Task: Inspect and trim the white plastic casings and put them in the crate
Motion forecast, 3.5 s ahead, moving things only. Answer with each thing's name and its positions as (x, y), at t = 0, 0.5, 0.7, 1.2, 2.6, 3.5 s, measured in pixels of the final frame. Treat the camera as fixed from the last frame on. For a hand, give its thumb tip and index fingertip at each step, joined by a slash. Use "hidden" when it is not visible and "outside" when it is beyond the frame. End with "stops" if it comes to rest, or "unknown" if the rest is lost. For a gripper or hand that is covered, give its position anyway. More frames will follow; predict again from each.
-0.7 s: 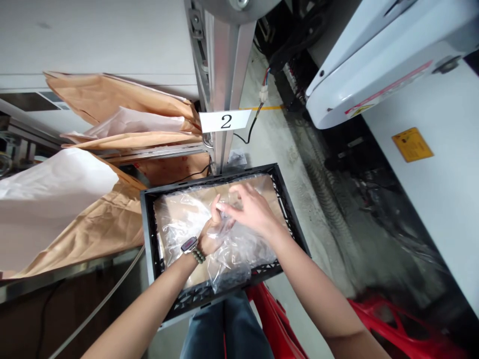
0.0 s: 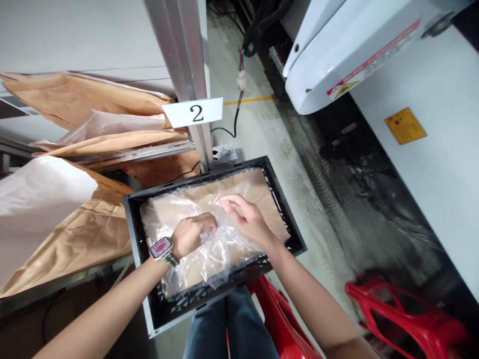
clear plastic bag: (212, 234) (216, 227) (215, 225) (214, 226) (221, 224) (219, 224)
left hand: (211, 231)/(213, 232) (212, 219)/(208, 220) (201, 219)/(200, 223) (199, 219)/(197, 230) (229, 213)/(227, 215) (221, 221)/(218, 225)
right hand: (220, 211)/(217, 211) (214, 201)/(216, 205) (226, 200)/(234, 204) (236, 211)/(240, 213) (234, 218)/(236, 222) (230, 209)/(227, 213)

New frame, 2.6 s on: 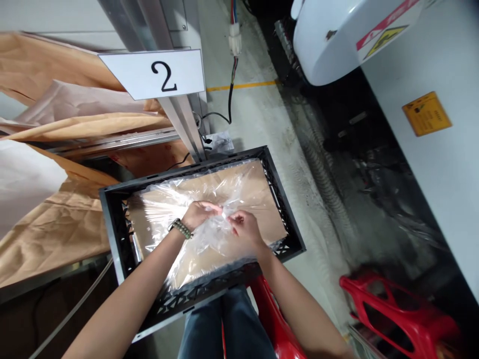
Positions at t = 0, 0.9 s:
left hand: (221, 210)/(219, 211) (213, 218)/(210, 222)
right hand: (227, 214)/(229, 219) (223, 205)/(220, 209)

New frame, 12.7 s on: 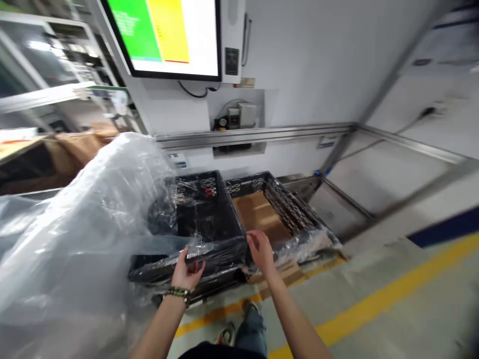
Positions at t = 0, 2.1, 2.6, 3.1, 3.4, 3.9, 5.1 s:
empty black crate with plastic liner: (193, 227) hidden outside outside (33, 169) (109, 143) (118, 138)

